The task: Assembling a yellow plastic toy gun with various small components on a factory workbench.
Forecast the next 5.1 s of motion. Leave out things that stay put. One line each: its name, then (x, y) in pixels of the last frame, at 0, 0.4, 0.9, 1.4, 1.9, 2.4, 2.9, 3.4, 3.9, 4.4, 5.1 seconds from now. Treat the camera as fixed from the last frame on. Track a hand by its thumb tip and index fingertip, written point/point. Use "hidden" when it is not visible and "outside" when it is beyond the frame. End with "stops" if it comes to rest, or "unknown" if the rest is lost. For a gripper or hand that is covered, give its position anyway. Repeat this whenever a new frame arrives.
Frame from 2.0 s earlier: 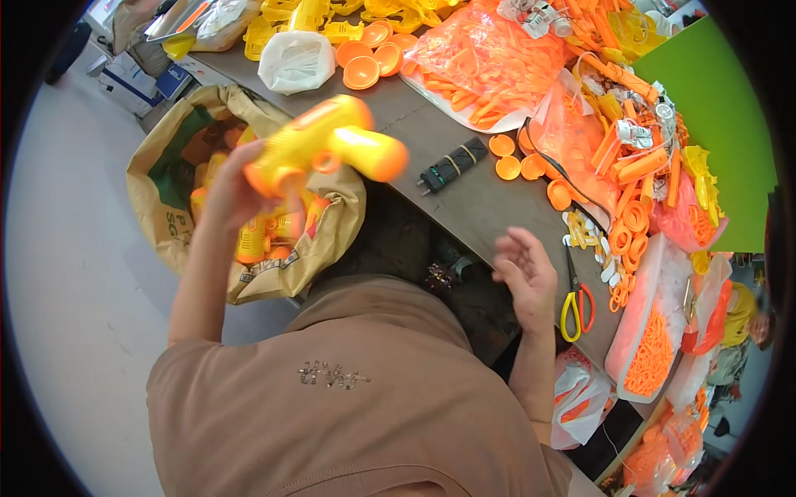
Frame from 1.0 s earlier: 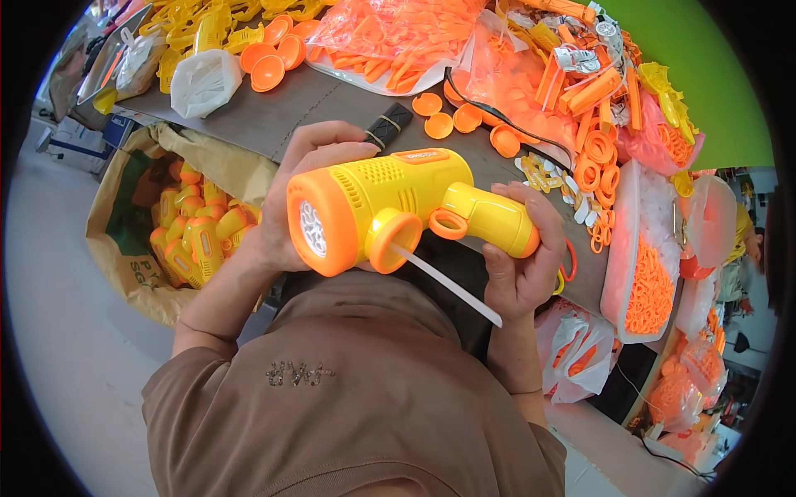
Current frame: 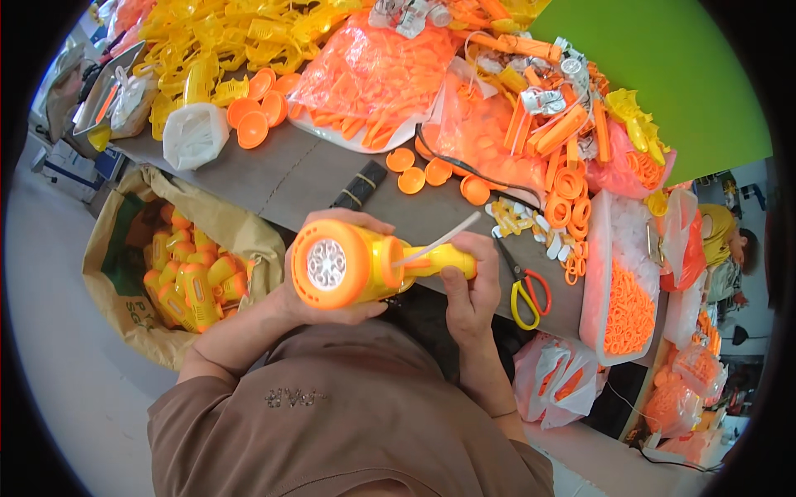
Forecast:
assembled yellow and orange toy bubble gun: (367, 263) (314, 235) hidden hidden hidden hidden hidden hidden hidden hidden hidden
yellow toy gun shell half: (631, 118) (631, 118) (631, 118) (631, 112) (578, 140) (432, 227) (424, 208) stops
white motor unit with wires and tube: (414, 16) (414, 16) (414, 16) (414, 16) (414, 16) (414, 16) (414, 16) (405, 20) (411, 27) (400, 3) outside
white motor unit with wires and tube: (386, 12) (386, 12) (386, 12) (386, 12) (386, 12) (386, 12) (386, 12) (386, 12) (386, 12) (390, 43) (396, 87)
left hand: (382, 306)/(371, 223) (314, 275)/(298, 185) (184, 242)/(177, 210) (378, 247)/(386, 226) (407, 241)/(414, 191) (400, 228)/(416, 197) (403, 231)/(407, 195) (373, 179)/(372, 154) (397, 81)/(380, 50) (425, 31)/outside outside
right hand: (446, 266)/(457, 244) (402, 271)/(411, 235) (438, 281)/(441, 258) (632, 131)/(642, 129) (580, 209)/(589, 199) (394, 284)/(411, 264) (448, 203)/(457, 186) (400, 12)/(407, 4) outside outside (401, 57)/(408, 23)

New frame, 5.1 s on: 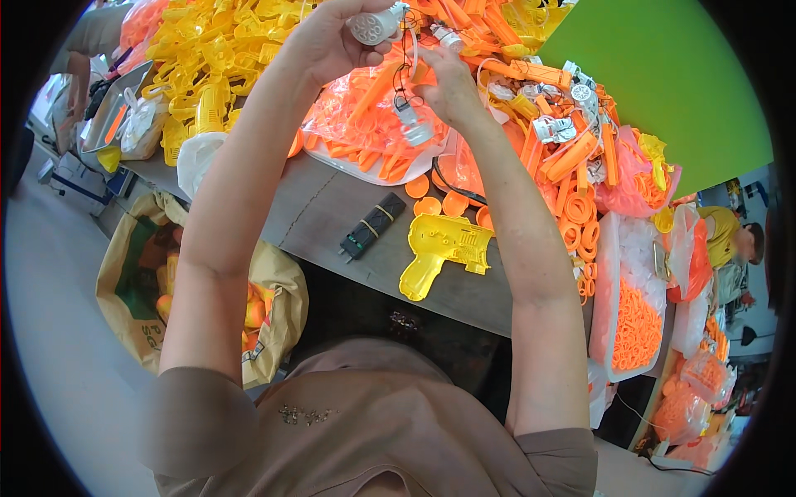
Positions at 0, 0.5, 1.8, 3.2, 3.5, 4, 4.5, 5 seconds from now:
white motor unit with wires and tube: (377, 25) (346, 32) (365, 60) (493, 69) (485, 70) (504, 58) (523, 63) (494, 62)
orange battery holder: hidden hidden (323, 208) (475, 188) (473, 249) (500, 215) (518, 191) (531, 173)
white motor unit with wires and tube: (413, 124) (401, 91) (441, 124) stops
left hand: (379, 1)/(390, 13) (335, 9)/(373, 8) (304, 62)/(395, 9) (495, 110)/(498, 93) (488, 102)/(497, 82) (494, 89)/(503, 60) (513, 108)/(519, 62) (496, 80)/(491, 75)
right hand: (413, 87)/(419, 52) (427, 49)/(450, 42) (475, 74)/(475, 87) (544, 104)/(505, 134) (537, 114)/(512, 142) (537, 110)/(517, 123) (544, 74)/(526, 70) (517, 77)/(509, 86)

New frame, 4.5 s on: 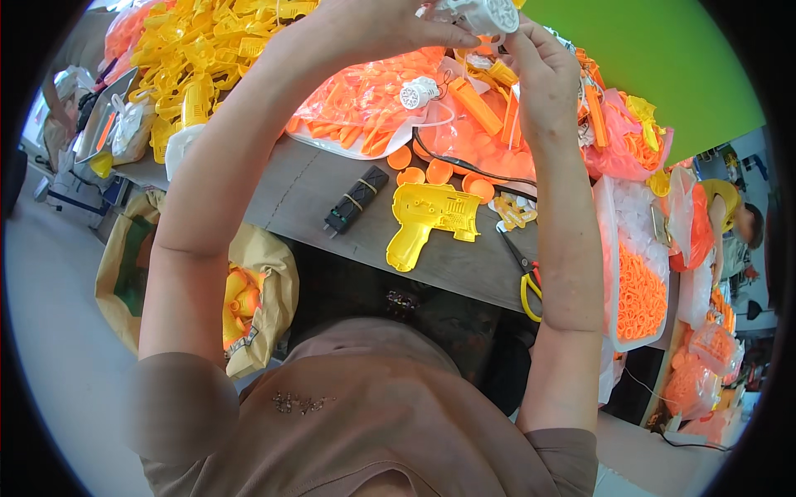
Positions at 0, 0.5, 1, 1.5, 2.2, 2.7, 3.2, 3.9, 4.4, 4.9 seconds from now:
yellow toy gun shell half: (428, 212) (428, 212) (428, 212) (428, 212) (428, 212) (428, 212) (427, 254) (422, 220) stops
white motor unit with wires and tube: (479, 14) (459, 23) (457, 168) (444, 185) (452, 183) (468, 194) (467, 195) (471, 203) (477, 213) (479, 219)
orange battery holder: (487, 133) (503, 121) (476, 158) (476, 158) (476, 158) (476, 158) (476, 158) (476, 158) (491, 165) (484, 137)
left hand: (474, 56)/(477, 15) (464, 41)/(461, 39) (454, 193)/(440, 188) (451, 203)/(443, 203) (458, 200)/(448, 202) (470, 216)/(456, 201) (470, 215)/(453, 202) (452, 226)/(444, 186) (459, 173)/(487, 165) (458, 178)/(461, 167)
right hand: (511, 30)/(493, 29) (488, 40)/(482, 49) (453, 208)/(450, 208) (460, 214)/(463, 220) (456, 223)/(465, 228) (453, 227)/(459, 210) (454, 247)/(458, 225) (482, 202)/(488, 180) (502, 212)/(496, 193) (504, 219)/(497, 200)

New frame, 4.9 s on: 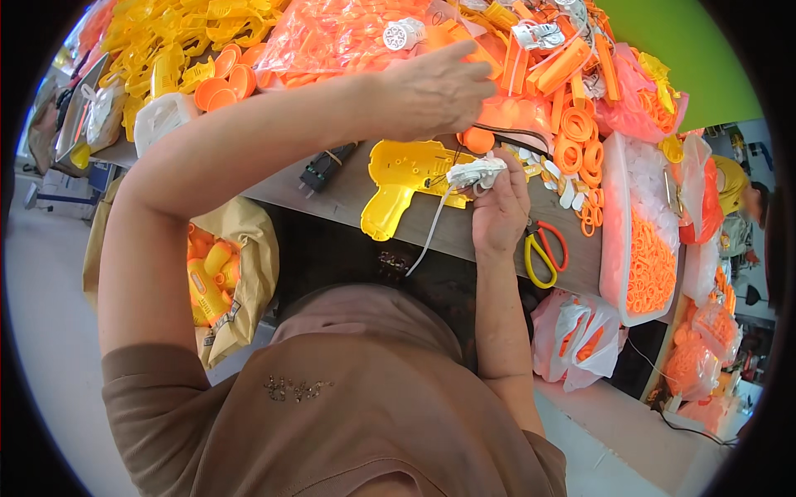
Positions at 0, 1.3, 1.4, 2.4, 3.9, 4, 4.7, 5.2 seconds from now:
yellow toy gun shell half: (408, 171) (396, 191) (396, 191) (408, 184) (424, 180) stops
white motor unit with wires and tube: (476, 173) (450, 162) (450, 162) (451, 160) (451, 163) (451, 162) stops
orange battery holder: (479, 72) (368, 174) (368, 174) hidden (375, 198) stops
left hand: (451, 126)/(454, 113) (399, 167)/(396, 147) (399, 166)/(395, 146) (411, 162)/(402, 147) (401, 174)/(409, 156) (400, 175)/(407, 156) (398, 170)/(401, 149) (397, 166)/(395, 148)
right hand: (505, 172)/(497, 151) (466, 171)/(475, 163) (466, 170)/(474, 163) (469, 170)/(475, 163) (468, 171)/(474, 164) (468, 170)/(474, 163) (462, 171)/(470, 164) (460, 170)/(469, 162)

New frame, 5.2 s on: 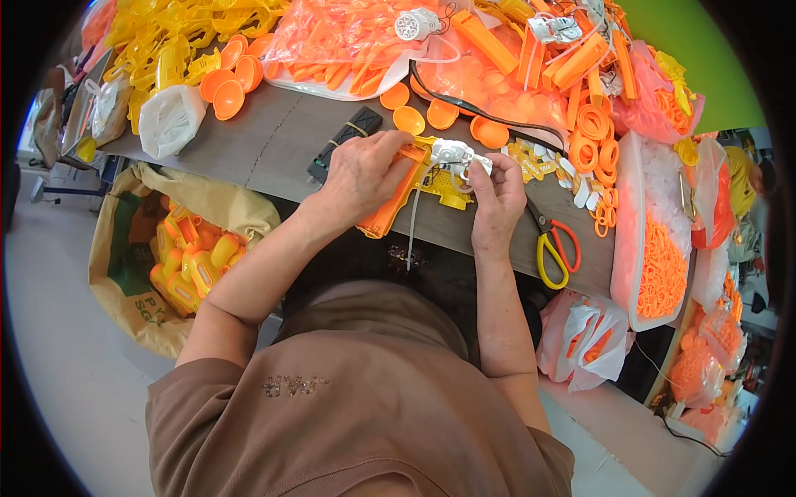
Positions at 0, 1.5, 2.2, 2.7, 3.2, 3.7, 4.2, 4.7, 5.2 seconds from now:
orange battery holder: (391, 195) (387, 196) (387, 201) (392, 195) (374, 210) hidden hidden hidden (359, 214)
left hand: (409, 161)/(407, 141) (403, 163)/(403, 144) (404, 168)/(408, 148) (410, 153)/(417, 134) (431, 161)/(422, 150) (432, 167)/(431, 163) (432, 169)/(433, 160) (435, 175)/(453, 157) (419, 157)/(437, 121)
right hand: (474, 166)/(483, 158) (466, 162)/(477, 154) (468, 163)/(475, 156) (481, 149)/(474, 142) (452, 152)/(447, 136) (445, 147)/(447, 133) (447, 152)/(450, 140) (441, 163)/(454, 131) (435, 224)/(465, 156)

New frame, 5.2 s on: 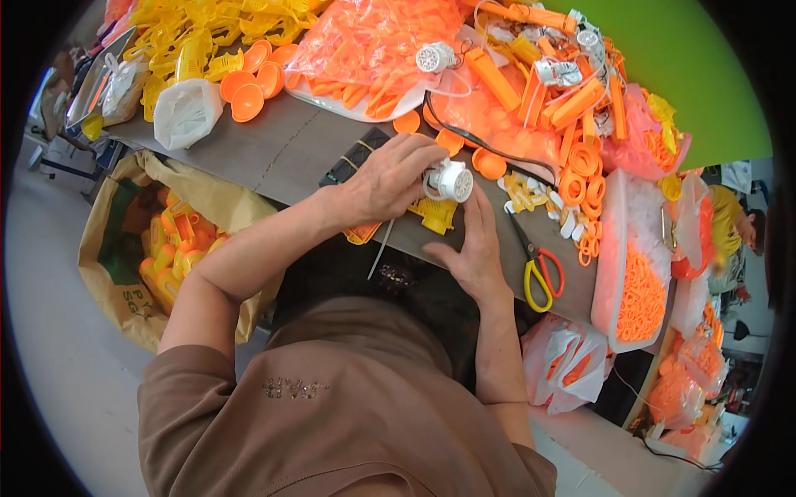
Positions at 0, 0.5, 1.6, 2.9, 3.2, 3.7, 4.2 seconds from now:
yellow toy gun shell half: (432, 212) (444, 201) (438, 173) (447, 189) (464, 212) (444, 200) (448, 201)
white motor unit with wires and tube: (448, 181) (453, 176) (446, 144) (458, 165) (480, 193) (461, 186) (463, 183)
orange battery holder: (364, 230) (375, 217) (394, 209) (395, 221) (397, 234) (401, 214) (402, 227)
left hand: (423, 182)/(445, 151) (428, 180)/(456, 150) (432, 165)/(442, 127) (428, 179)/(460, 141) (463, 198)/(488, 178) (436, 182)/(458, 141) (423, 193)/(442, 171)
right hand: (430, 246)/(465, 185) (449, 216)/(474, 154) (442, 185)/(479, 131) (435, 202)/(489, 160) (465, 222)/(499, 179) (458, 259)/(470, 248) (412, 290)/(405, 289)

